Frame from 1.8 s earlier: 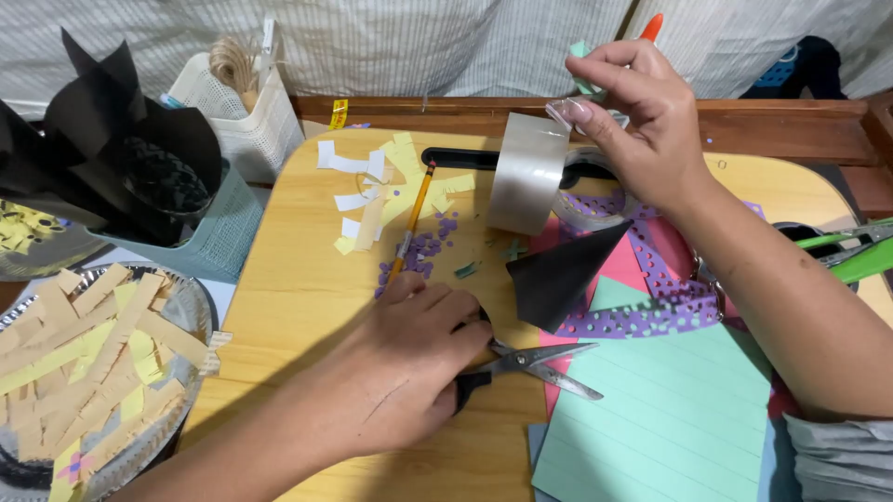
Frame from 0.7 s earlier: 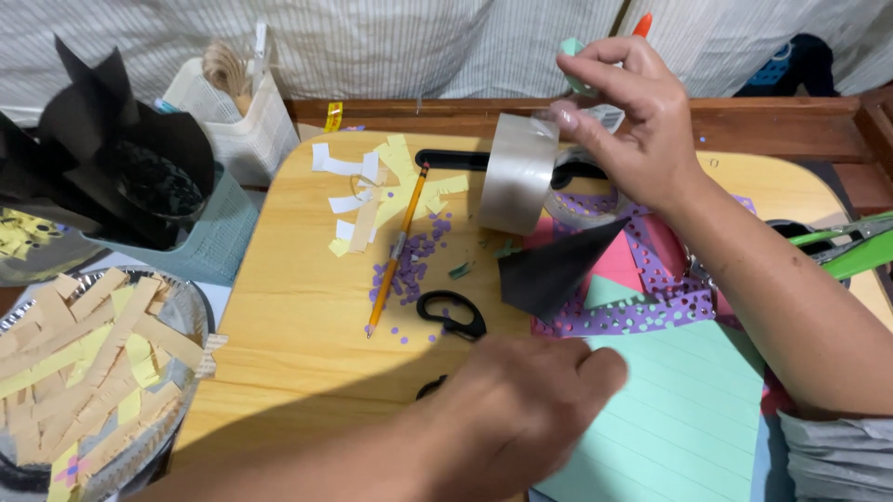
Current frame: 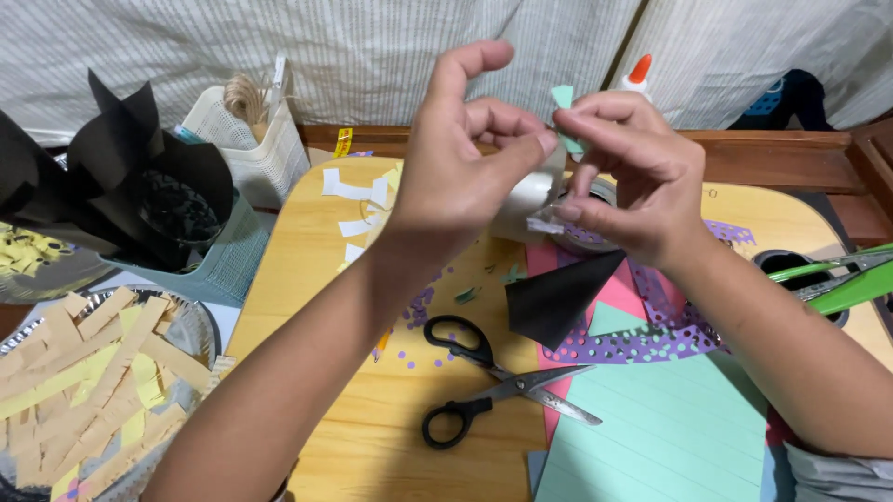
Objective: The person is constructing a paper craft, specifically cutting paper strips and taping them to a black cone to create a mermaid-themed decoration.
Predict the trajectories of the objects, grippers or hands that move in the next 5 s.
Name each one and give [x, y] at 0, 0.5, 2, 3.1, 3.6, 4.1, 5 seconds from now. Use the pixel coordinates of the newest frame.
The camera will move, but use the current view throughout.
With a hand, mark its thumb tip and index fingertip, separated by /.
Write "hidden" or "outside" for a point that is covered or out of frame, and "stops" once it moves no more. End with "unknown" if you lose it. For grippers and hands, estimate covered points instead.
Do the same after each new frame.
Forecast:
mint green paper loop: [567, 117] [542, 123] [561, 130] [535, 144] [538, 142] [545, 109] [533, 105]
small piece of clear tape: [548, 222] [565, 210] [624, 178] [585, 214] [578, 212] [570, 206] [529, 231]
left hand: [552, 134]/[512, 57] [532, 128]/[494, 62] [522, 121]/[528, 125] [511, 150]/[498, 149] [521, 148]/[501, 151] [516, 120]/[516, 122] [510, 119]/[516, 120]
right hand: [558, 207]/[567, 119] [573, 202]/[556, 124] [631, 182]/[574, 133] [587, 209]/[547, 151] [587, 209]/[550, 150] [582, 204]/[558, 119] [542, 221]/[535, 132]

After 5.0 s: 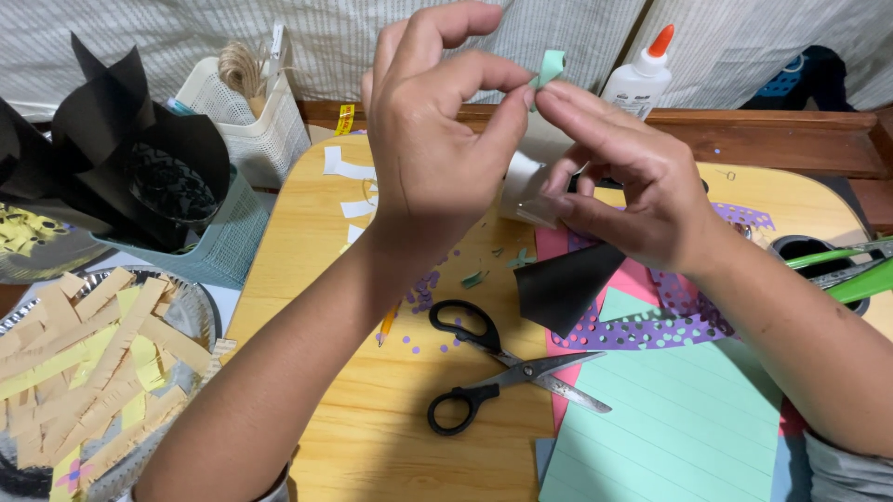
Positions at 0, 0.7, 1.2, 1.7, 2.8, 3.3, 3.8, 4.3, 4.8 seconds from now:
mint green paper loop: [547, 75] [527, 54] [542, 81] [540, 80] [548, 180] [505, 222] [505, 222] [448, 274] [493, 199]
small piece of clear tape: [539, 212] [564, 189] [596, 179] [592, 184] [634, 158] [630, 154] [636, 145] [623, 170] [633, 165]
left hand: [521, 90]/[529, 90] [510, 66]/[506, 71] [528, 94]/[525, 93] [524, 91]/[523, 97] [524, 174]/[534, 178] [526, 148]/[533, 156] [451, 215]/[456, 234] [438, 242]/[446, 246] [481, 189]/[484, 203]
right hand: [551, 202]/[548, 106] [561, 184]/[557, 91] [604, 178]/[572, 116] [610, 177]/[569, 111] [637, 159]/[569, 156] [630, 157]/[568, 158] [639, 149]/[575, 136] [621, 168]/[565, 163] [632, 166]/[566, 162]

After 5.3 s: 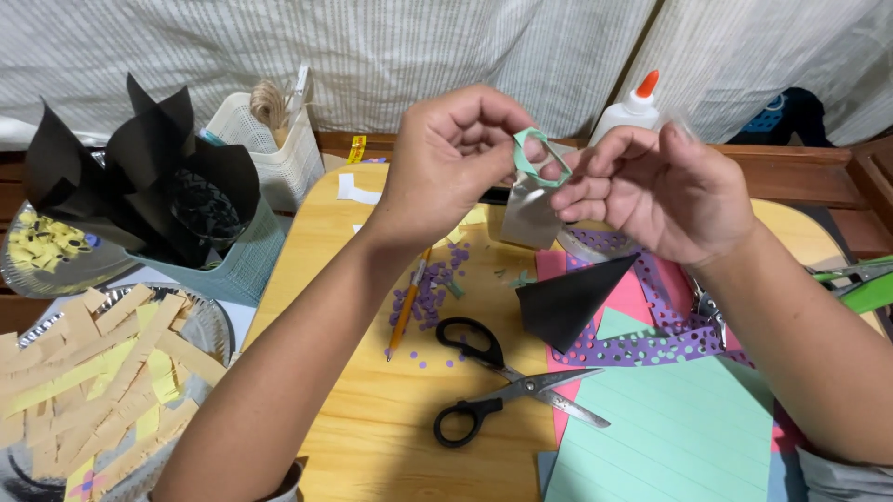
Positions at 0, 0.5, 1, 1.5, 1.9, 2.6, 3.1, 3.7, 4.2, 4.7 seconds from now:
mint green paper loop: [540, 159] [542, 149] [548, 165] [543, 192] [554, 200] [534, 167] [531, 163] [534, 168] [558, 110] [588, 107]
small piece of clear tape: [678, 130] [674, 128] [658, 161] [635, 180] [624, 198] [632, 186] [626, 194] [610, 195] [641, 150] [689, 116]
left hand: [534, 147]/[531, 138] [513, 133]/[527, 124] [542, 155]/[531, 144] [544, 163]/[534, 167] [543, 179]/[533, 165] [548, 174]/[549, 142] [545, 167]/[548, 143] [535, 155]/[543, 138] [511, 176]/[516, 183] [460, 408]/[463, 382]
right hand: [666, 132]/[596, 173] [669, 132]/[586, 151] [655, 171]/[589, 177] [632, 186]/[580, 183] [623, 202]/[570, 189] [629, 188]/[569, 166] [623, 195]/[561, 164] [607, 197]/[554, 170] [637, 157]/[585, 108] [681, 116]/[612, 107]

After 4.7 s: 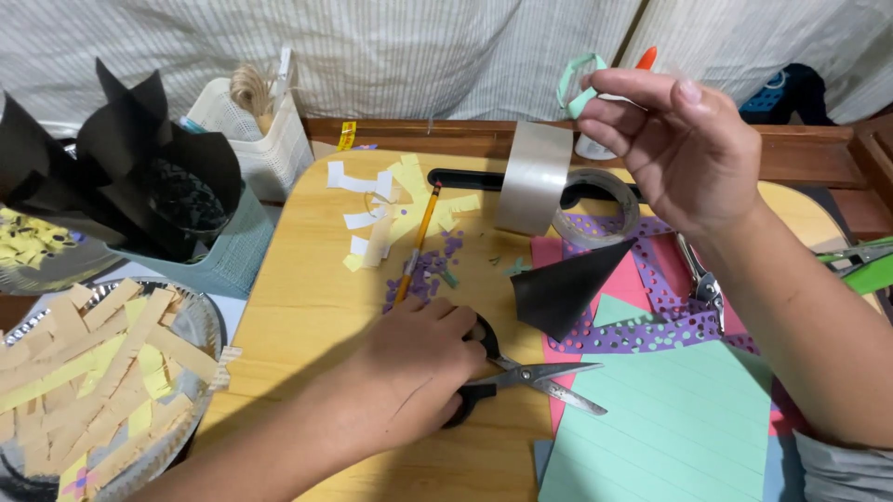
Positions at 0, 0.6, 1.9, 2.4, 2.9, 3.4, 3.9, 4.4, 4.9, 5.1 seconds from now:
black-handled scissors: [516, 374] [451, 315] [473, 127] [470, 133] [476, 138] [491, 133] stops
mint green paper loop: [580, 84] [584, 60] [582, 57] [577, 60] [581, 62] [587, 70] [585, 76] [577, 75] stops
small piece of clear tape: [687, 91] [698, 90] [690, 99] [685, 103] [653, 115] [660, 130] [639, 145] [623, 147] [605, 160] [602, 159]
left hand: [453, 397]/[456, 371] [361, 366]/[425, 290] [392, 183]/[432, 117] [393, 191]/[433, 128] [404, 199]/[441, 128] [407, 196]/[454, 121] [411, 196]/[455, 130] [412, 201]/[453, 134] stops
right hand: [678, 91]/[606, 83] [687, 93]/[613, 76] [680, 105]/[610, 77] [673, 108]/[604, 77] [651, 121]/[605, 83] [656, 139]/[602, 96] [643, 154]/[597, 104] [627, 157]/[587, 103] [607, 166]/[579, 102] [606, 165]/[578, 101]

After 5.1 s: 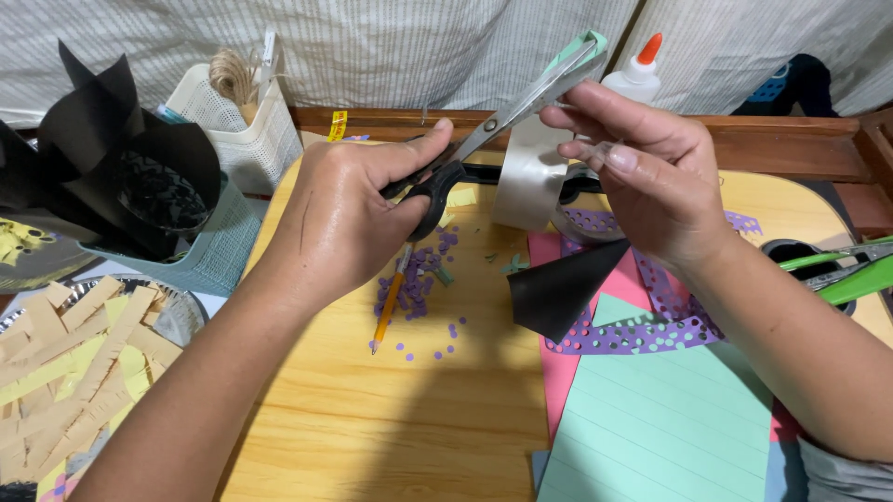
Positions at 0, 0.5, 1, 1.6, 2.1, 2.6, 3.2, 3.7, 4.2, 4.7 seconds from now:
black-handled scissors: [484, 131] [485, 134] [446, 247] [547, 400] stops
mint green paper loop: [576, 60] [575, 67] [595, 43] [638, 26] [618, 43] [597, 78] [557, 135] [560, 142] [547, 124] [563, 128]
small piece of clear tape: [606, 155] [602, 155] [634, 105] [619, 135] [603, 145] hidden hidden hidden hidden hidden
left hand: [410, 199]/[450, 129] [412, 201]/[452, 134] [397, 300]/[452, 210] [472, 420]/[480, 419] [597, 139]/[566, 147] [544, 89]/[526, 33] [540, 129]/[500, 49] [549, 138]/[516, 61] [527, 126]/[492, 61] [534, 122]/[478, 15]
right hand: [611, 161]/[581, 92] [604, 159]/[578, 91] [636, 106]/[610, 66] [624, 125]/[633, 64] [602, 138]/[617, 83] [605, 111]/[621, 92] [572, 160]/[585, 101] [570, 154]/[587, 74] [588, 136]/[583, 80] [582, 147]/[608, 78]

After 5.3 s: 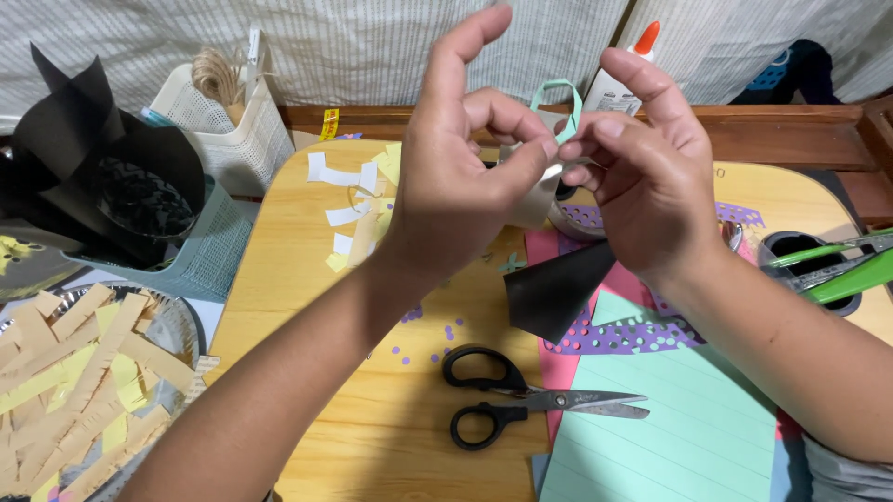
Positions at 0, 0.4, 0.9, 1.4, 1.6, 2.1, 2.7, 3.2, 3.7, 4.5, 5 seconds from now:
mint green paper loop: [555, 113] [567, 119] [565, 123] [553, 143] [556, 150] [555, 155] [548, 158] [538, 132] [542, 140] [556, 136] [557, 136]
left hand: [546, 141]/[503, 17] [549, 148]/[517, 23] [553, 154]/[522, 21] [531, 161]/[525, 17] [533, 172]/[533, 19] [535, 188]/[550, 15] [536, 148]/[511, 51] [523, 143]/[507, 63] [522, 153]/[506, 64] [558, 137]/[478, 7] [564, 141]/[490, 18]
right hand: [600, 125]/[605, 62] [587, 140]/[605, 49] [578, 146]/[608, 66] [564, 153]/[570, 151] [559, 171]/[557, 161] [550, 177]/[557, 169] [547, 170]/[557, 178] [542, 166]/[549, 118] [556, 170]/[561, 158] [585, 155]/[586, 151] [587, 152]/[590, 150]

